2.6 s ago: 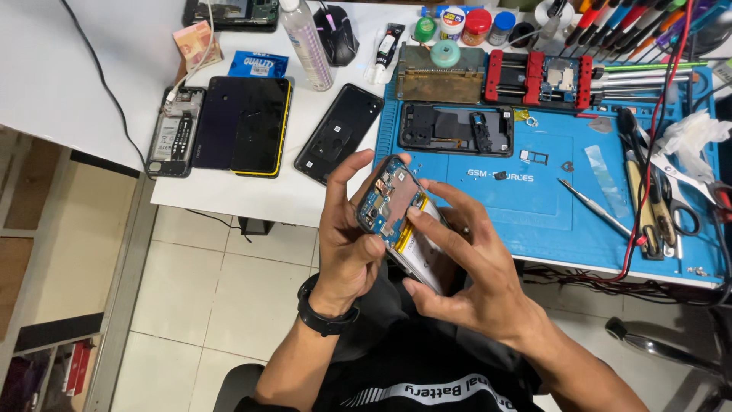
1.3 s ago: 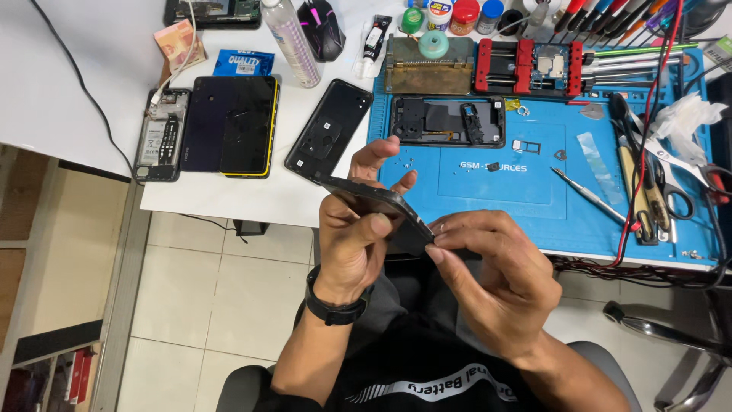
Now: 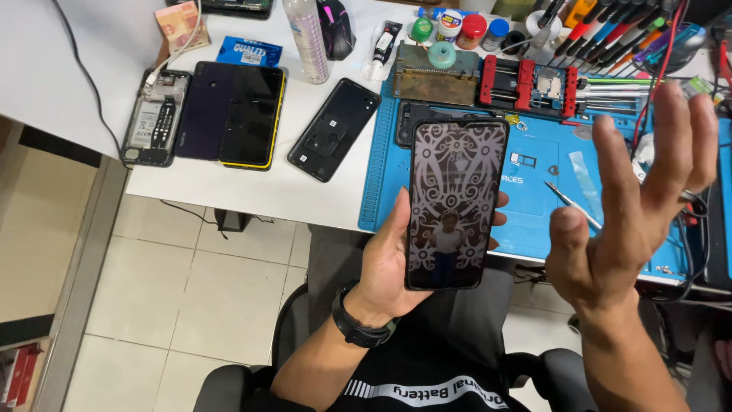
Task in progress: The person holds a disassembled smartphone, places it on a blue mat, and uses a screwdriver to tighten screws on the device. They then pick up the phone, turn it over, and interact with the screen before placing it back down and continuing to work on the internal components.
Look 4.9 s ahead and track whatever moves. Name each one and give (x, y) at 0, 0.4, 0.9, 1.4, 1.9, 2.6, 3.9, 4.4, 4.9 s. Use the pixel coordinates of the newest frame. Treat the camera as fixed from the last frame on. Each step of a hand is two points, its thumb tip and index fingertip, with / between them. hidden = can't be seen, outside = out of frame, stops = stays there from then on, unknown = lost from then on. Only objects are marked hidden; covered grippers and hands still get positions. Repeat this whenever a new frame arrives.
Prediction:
disassembled smartphone with exposed battery: (454, 204) (458, 153) (452, 201) (462, 208) (454, 208) (425, 240) hidden (185, 175) (272, 136)
left hand: (403, 196)/(486, 186) (401, 139)/(493, 135) (396, 195)/(480, 178) (402, 201)/(482, 192) (398, 205)/(483, 195) (363, 238)/(457, 197) (90, 167)/(148, 185) (158, 135)/(197, 120) (216, 124)/(251, 146)
right hand: (564, 226)/(587, 136) (547, 245)/(547, 186) (500, 281)/(508, 197) (463, 287)/(460, 213) (503, 284)/(512, 212) (423, 397)/(402, 346) (152, 239)/(108, 264) (360, 239)/(340, 205) (339, 245)/(313, 237)

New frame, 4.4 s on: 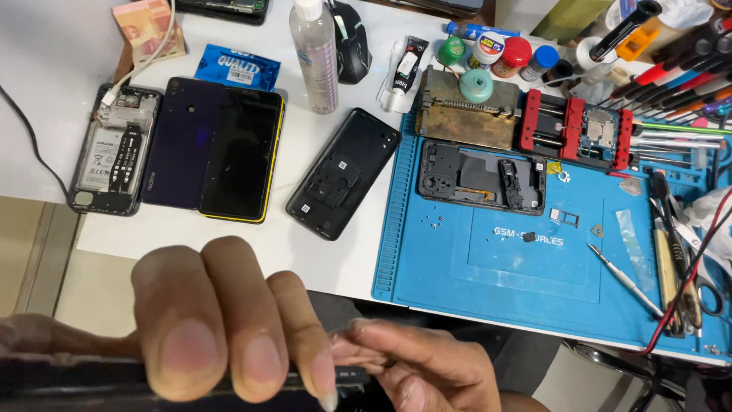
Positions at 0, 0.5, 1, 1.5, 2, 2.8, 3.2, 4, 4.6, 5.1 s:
disassembled smartphone with exposed battery: (132, 383) (281, 272) (382, 197) (426, 207) (410, 219) (304, 265) (203, 338) (208, 343) (334, 262) (403, 268)
left hand: (67, 375)/(145, 379) (185, 362)/(256, 399) (293, 245)/(437, 173) (339, 243)/(447, 195) (321, 268)/(463, 188) (228, 360)/(380, 218) (381, 371)/(410, 370) (379, 389)/(413, 381) (324, 357)/(423, 258) (391, 302)/(371, 281)
right hand: (400, 396)/(366, 327) outside (456, 378)/(489, 287) (437, 367)/(458, 232) (520, 377)/(569, 237) (442, 360)/(400, 336) (433, 407)/(416, 372) (429, 409)/(414, 374) (479, 367)/(422, 323) unknown

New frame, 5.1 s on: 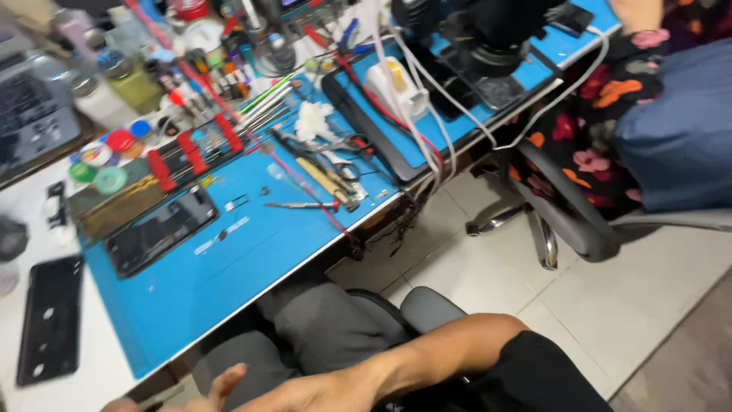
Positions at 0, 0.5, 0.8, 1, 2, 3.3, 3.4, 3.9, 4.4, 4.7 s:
disassembled smartphone with exposed battery: (146, 367) (215, 321) (219, 316) (198, 335) stops
small black speaker component: (222, 235) (222, 235) (222, 235) (222, 235) (202, 268) (184, 339) (189, 336) (198, 322) (175, 330) (158, 335)
left hand: (247, 370)/(214, 374) outside (179, 376)/(84, 369) (218, 374)/(113, 349) (221, 358)/(199, 347) (249, 340)/(247, 339) (248, 342)/(244, 339) (234, 339)/(229, 329) (233, 332)/(234, 334) (221, 335)/(223, 332)

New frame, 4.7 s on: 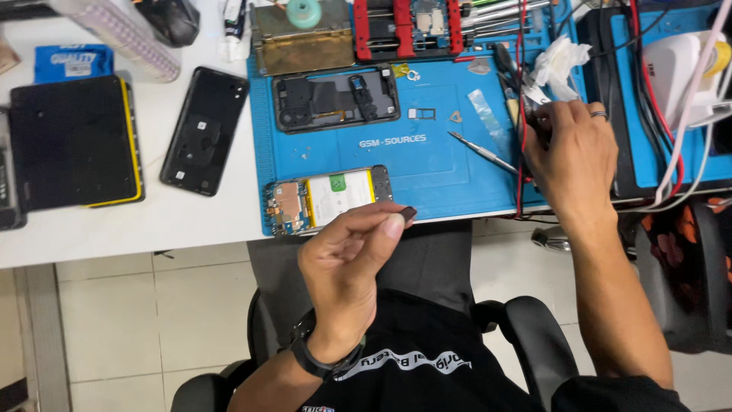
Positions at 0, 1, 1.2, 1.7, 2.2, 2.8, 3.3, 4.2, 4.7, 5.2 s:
small black speaker component: (408, 213) (358, 217) (355, 235) (404, 265) (402, 258) (310, 230) (311, 226) (276, 245) (307, 245) (294, 247)
black toothbrush: (524, 101) (452, 195) (452, 165) (478, 217) (479, 241) (422, 245) (381, 217) (393, 264) (371, 271) (360, 274)
left hand: (398, 231)/(399, 228) (334, 256)/(330, 247) (334, 270)/(325, 266) (367, 293)/(377, 290) (374, 280)/(372, 274) (287, 248)/(281, 245) (285, 252)/(288, 251) (245, 292)/(252, 286) (285, 269)/(283, 266) (260, 270)/(266, 269)
right hand: (531, 134)/(546, 131) (469, 259)/(471, 220) (474, 216)/(468, 191) (415, 266)/(418, 272) (411, 262)/(418, 271) (420, 246)/(412, 215) (402, 264)/(396, 224) (416, 284)/(410, 273) (390, 300)/(396, 268) (375, 291)/(382, 266)

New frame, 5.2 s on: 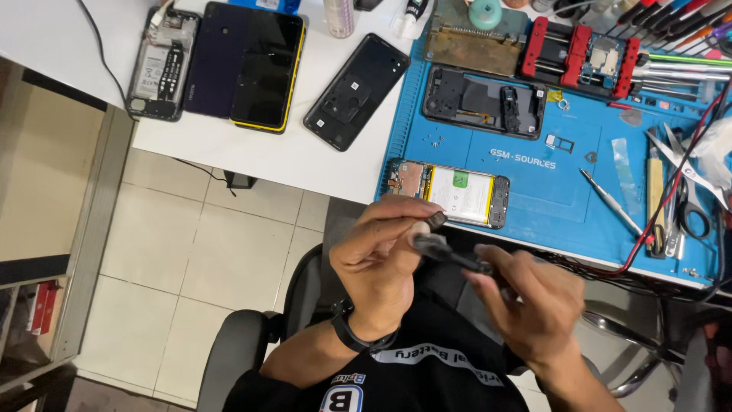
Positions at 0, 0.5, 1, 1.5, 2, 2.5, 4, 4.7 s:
small black speaker component: (436, 220) (457, 221) (477, 236) (450, 205) (466, 215) (476, 241) (505, 214) hidden
black toothbrush: (480, 267) (547, 187) (528, 176) (533, 238) (506, 265) (598, 200) (621, 158) (621, 158)
left hand: (420, 229)/(426, 230) (447, 230)/(454, 229) (473, 244)/(475, 242) (445, 220)/(448, 218) (457, 230)/(455, 231) (472, 257)/(469, 253) (486, 250)/(483, 252) (481, 239)/(481, 239)
right hand: (493, 287)/(499, 266) (473, 230)/(472, 226) (489, 236)/(487, 237) (512, 252)/(511, 232) (526, 277)/(521, 245) (575, 219)/(577, 201) (520, 215)/(515, 215) (510, 228)/(487, 226)

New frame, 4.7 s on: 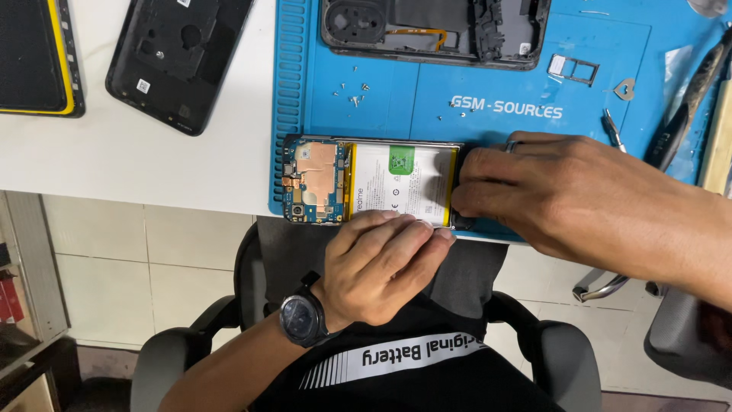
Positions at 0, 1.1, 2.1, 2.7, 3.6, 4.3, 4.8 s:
left hand: (447, 239)/(447, 243) (448, 240)/(451, 241) (447, 241)/(458, 233) (440, 253)/(461, 233) (470, 250)/(460, 204) (467, 258)/(463, 206) (388, 247)/(349, 168)
right hand: (492, 212)/(456, 215) (485, 214)/(450, 215) (497, 208)/(471, 206) (485, 248)/(479, 220) (507, 255)/(493, 226) (488, 246)/(485, 213) (446, 260)/(502, 169)

